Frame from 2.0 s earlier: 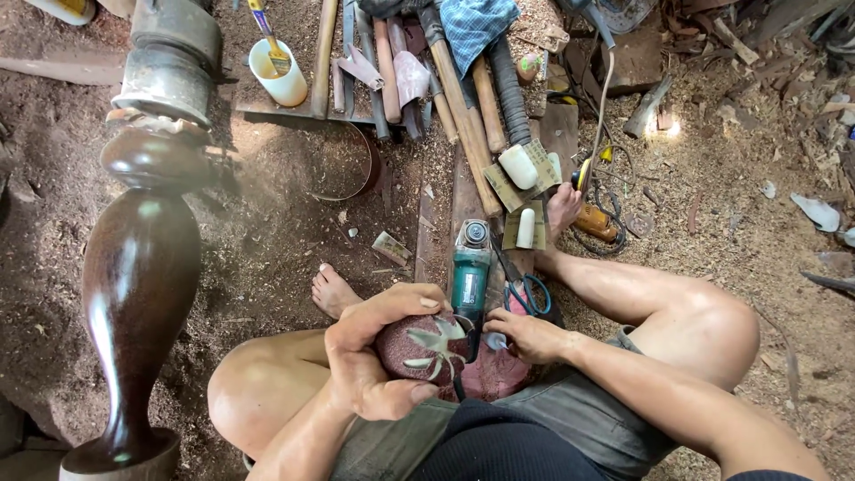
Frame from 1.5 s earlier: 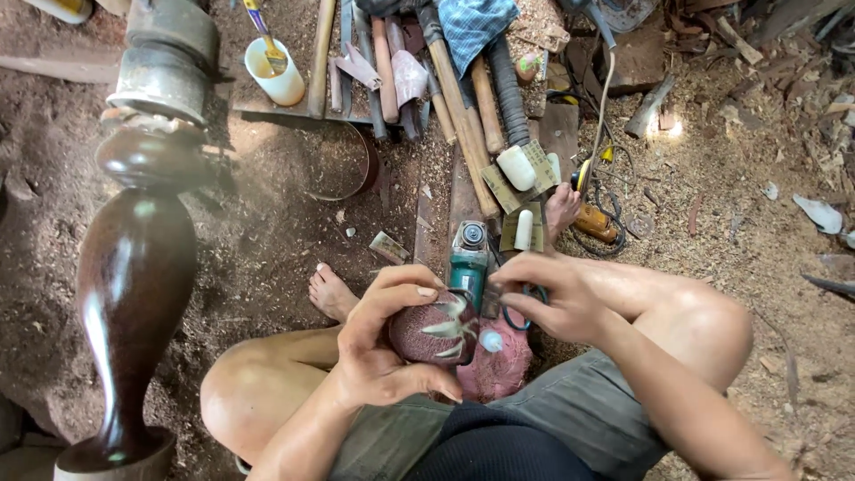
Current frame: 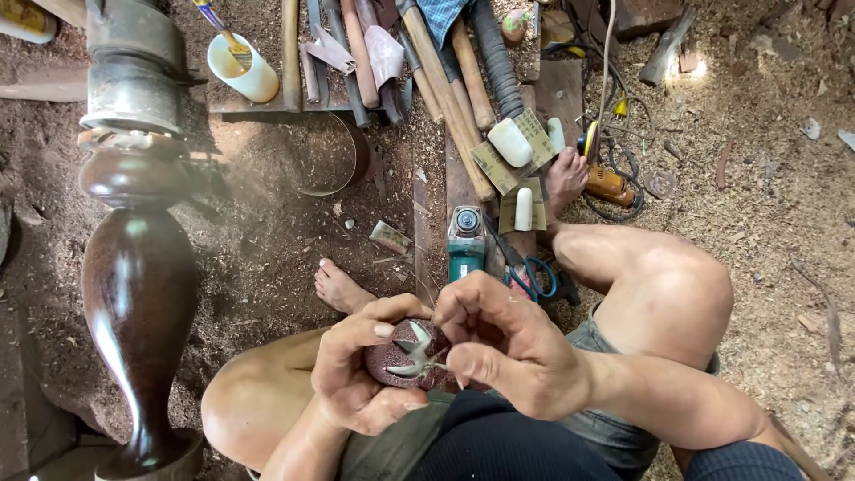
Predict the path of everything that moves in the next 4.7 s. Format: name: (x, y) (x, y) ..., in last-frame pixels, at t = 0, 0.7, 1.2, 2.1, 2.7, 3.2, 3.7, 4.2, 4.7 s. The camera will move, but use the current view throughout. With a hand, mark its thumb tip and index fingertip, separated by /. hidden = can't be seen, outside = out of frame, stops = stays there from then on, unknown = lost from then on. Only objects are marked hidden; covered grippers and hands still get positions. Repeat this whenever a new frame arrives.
sanding head wrapped in maroon sandpaper: (406, 353) (398, 351) (385, 374) (432, 362) (442, 358) (440, 357) (432, 370) (442, 412) (447, 384)
scissors with teal handles: (521, 267) (521, 267) (518, 267) outside outside outside outside (534, 292) (523, 285)
left hand: (423, 407)/(383, 329) (408, 389)/(358, 317) (379, 457)/(324, 334) (449, 414)/(345, 290) (451, 405)/(366, 278) (454, 401)/(359, 281) (431, 429)/(347, 274) outside/(359, 297) (446, 427)/(394, 310)
right hand: (454, 363)/(443, 322) (457, 360)/(440, 314) (528, 304)/(532, 265) (502, 449)/(525, 326) (493, 434)/(504, 349) (478, 442)/(499, 358) (541, 401)/(561, 274) (512, 289)/(538, 266) (518, 283)/(518, 241)

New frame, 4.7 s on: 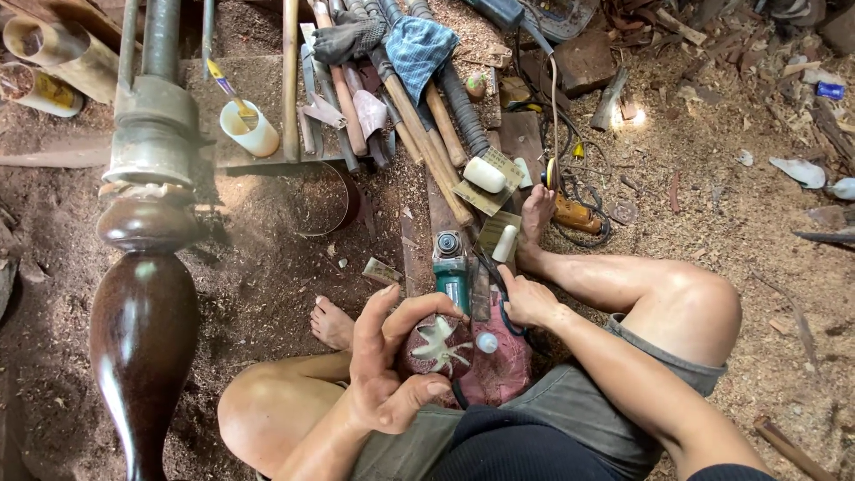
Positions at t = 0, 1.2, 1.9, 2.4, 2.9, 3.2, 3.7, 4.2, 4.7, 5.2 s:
sanding head wrapped in maroon sandpaper: (438, 347) (403, 327) (399, 367) (391, 356) (394, 364) (389, 362) (395, 359) (392, 355) (373, 343) (376, 350)
small translucent glue bottle: (486, 342) (486, 342) (512, 329) (544, 351) (522, 357) (522, 356) (514, 353) (506, 358) (519, 302) (493, 362)
left hand: (440, 390)/(388, 285) (376, 356)/(366, 262) (409, 399)/(364, 348) (412, 400)/(426, 369) (412, 408)/(430, 378) (413, 411)/(412, 390) (412, 412)/(401, 402) (414, 408)/(399, 400) (398, 404)/(394, 365) (407, 400)/(245, 386)
right hand: (508, 303)/(503, 265) (504, 313)/(491, 305) (512, 350)/(495, 320) (557, 392)/(549, 317) (523, 401)/(520, 335) (519, 400)/(516, 333) (511, 397)/(512, 334) (505, 402)/(506, 340) (517, 330)/(512, 290) (508, 366)/(482, 354)

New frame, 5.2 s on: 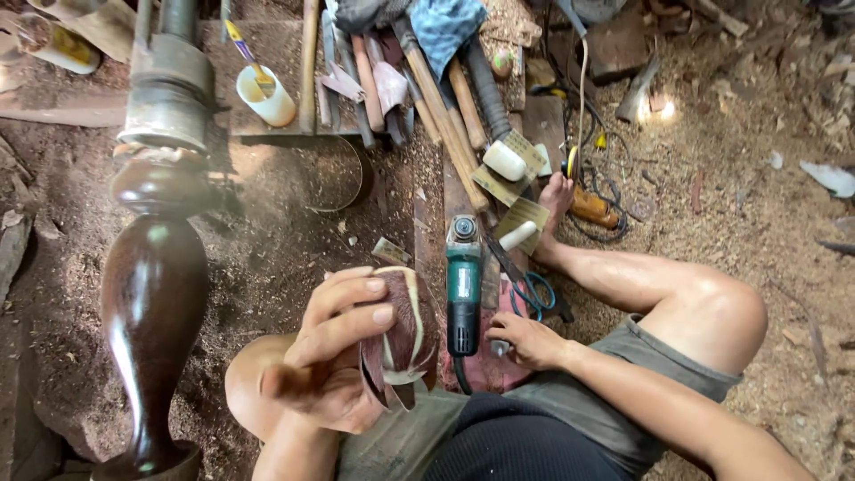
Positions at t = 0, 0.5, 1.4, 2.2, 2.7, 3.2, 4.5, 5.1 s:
sanding head wrapped in maroon sandpaper: (397, 334) (448, 321) (467, 287) (444, 294) (452, 306) (466, 331) (470, 331) (471, 311)
left hand: (423, 385)/(264, 365) (437, 375)/(359, 249) (444, 342)/(438, 256) (425, 320)/(436, 258) (439, 335)/(450, 268) (446, 362)/(465, 288) (472, 384)/(443, 305) (510, 380)/(437, 291)
right hand: (513, 351)/(489, 337) (531, 318)/(493, 236) (496, 316)/(500, 244) (453, 346)/(460, 256) (467, 345)/(468, 280) (471, 353)/(480, 307) (468, 394)/(461, 286) (508, 319)/(462, 275)

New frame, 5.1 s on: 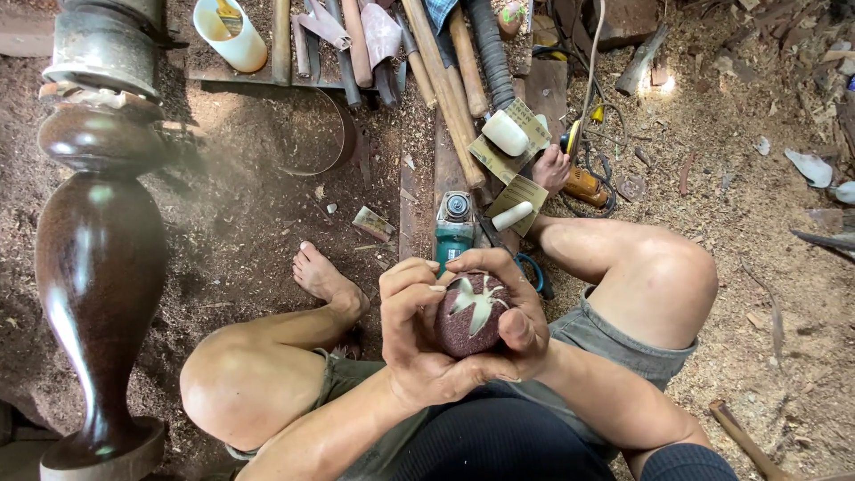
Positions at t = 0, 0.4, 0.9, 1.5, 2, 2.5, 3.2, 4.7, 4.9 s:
sanding head wrapped in maroon sandpaper: (473, 313) (473, 320) (472, 337) (471, 336) (459, 341) (447, 325) (438, 360) (483, 359) (485, 353)
scissors with teal handles: (518, 263) (518, 263) (518, 263) (518, 263) (518, 263) (512, 267) (509, 268) (548, 397) (550, 385)
left hand: (513, 391)/(437, 290) (507, 400)/(429, 306) (472, 409)/(423, 301) (463, 387)/(444, 278) (460, 367)/(444, 288) (445, 346)/(435, 279) (438, 402)/(425, 320) (485, 409)/(458, 329) (492, 399)/(461, 325)
right hand: (516, 326)/(460, 268) (511, 352)/(454, 276) (497, 389)/(460, 298) (478, 392)/(473, 298) (455, 380)/(465, 310) (461, 392)/(459, 281) (515, 297)/(520, 260) (508, 460)/(563, 346) (507, 441)/(566, 335)

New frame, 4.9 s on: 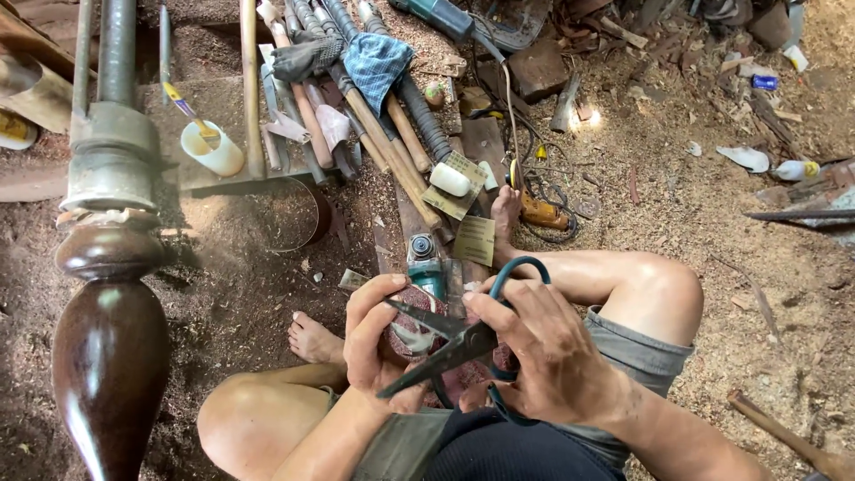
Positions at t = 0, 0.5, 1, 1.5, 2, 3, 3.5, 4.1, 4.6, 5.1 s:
sanding head wrapped in maroon sandpaper: (415, 322) (424, 311) (432, 314) (431, 315) (431, 318) (404, 300) (397, 321) (413, 322) (420, 320) (404, 345)
scissors with teal handles: (477, 341) (478, 343) (478, 335) (479, 334) (478, 335) (509, 261) (461, 295) (482, 284) stops
small translucent glue bottle: (469, 346) (469, 346) (469, 346) (469, 346) (469, 346) (469, 346) (469, 346) (469, 346) (479, 353) (525, 322)
left hand: (430, 360)/(390, 302) (434, 349)/(400, 283) (443, 341)/(413, 283) (440, 346)/(411, 284) (440, 345)/(412, 288) (393, 331)/(383, 267) (385, 346)/(376, 286) (431, 371)/(400, 284) (423, 346)/(418, 311) (409, 356)/(407, 365)
right hand: (456, 399)/(473, 293) (465, 382)/(471, 302) (456, 414)/(472, 298) (457, 426)/(471, 303) (448, 416)/(473, 302) (487, 266)/(505, 241) (462, 319)/(465, 287) (495, 326)/(479, 311) (486, 373)/(472, 350) (544, 394)/(547, 327)

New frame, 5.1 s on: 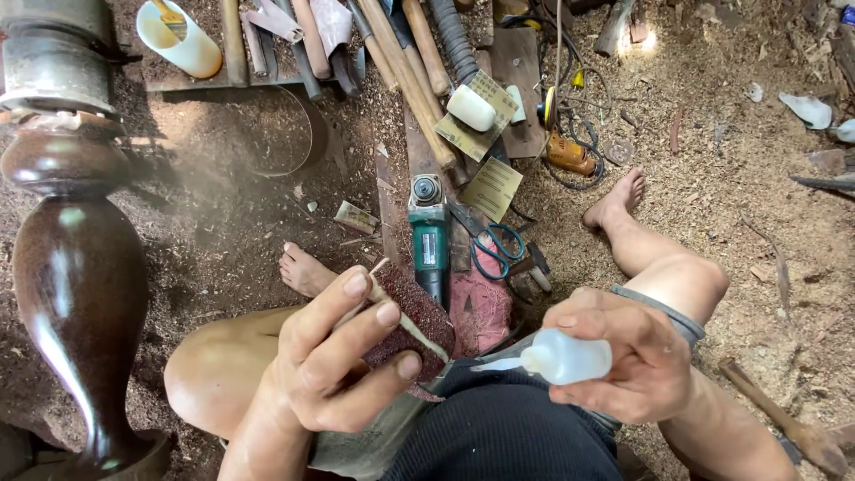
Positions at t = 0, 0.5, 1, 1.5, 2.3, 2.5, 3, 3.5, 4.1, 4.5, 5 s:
sanding head wrapped in maroon sandpaper: (401, 326) (402, 323) (401, 321) (405, 324) (400, 324) (400, 323) (398, 324) (381, 319) (380, 307) (378, 342) (401, 304)
small translucent glue bottle: (568, 357) (546, 344) (561, 351) (554, 346) (547, 348) (545, 350) (565, 359) (553, 305) (468, 314) (462, 339) hidden
left hand: (405, 336)/(402, 356) (408, 334)/(402, 354) (404, 333)/(399, 351) (407, 336)/(405, 355) (409, 334)/(398, 353) (408, 331)/(397, 349) (410, 333)/(397, 351) (403, 336)/(386, 350) (393, 350)/(360, 324) (402, 442)/(356, 301) (362, 403)/(377, 251)
right hand: (555, 390)/(575, 324) (538, 395)/(546, 324) (536, 397)/(549, 330) (523, 388)/(536, 329) (515, 390)/(529, 329) (516, 389)/(529, 332) (535, 395)/(546, 334) (546, 342)/(539, 283) (480, 323)/(459, 305) (444, 340)/(446, 255) (425, 367)/(423, 251)

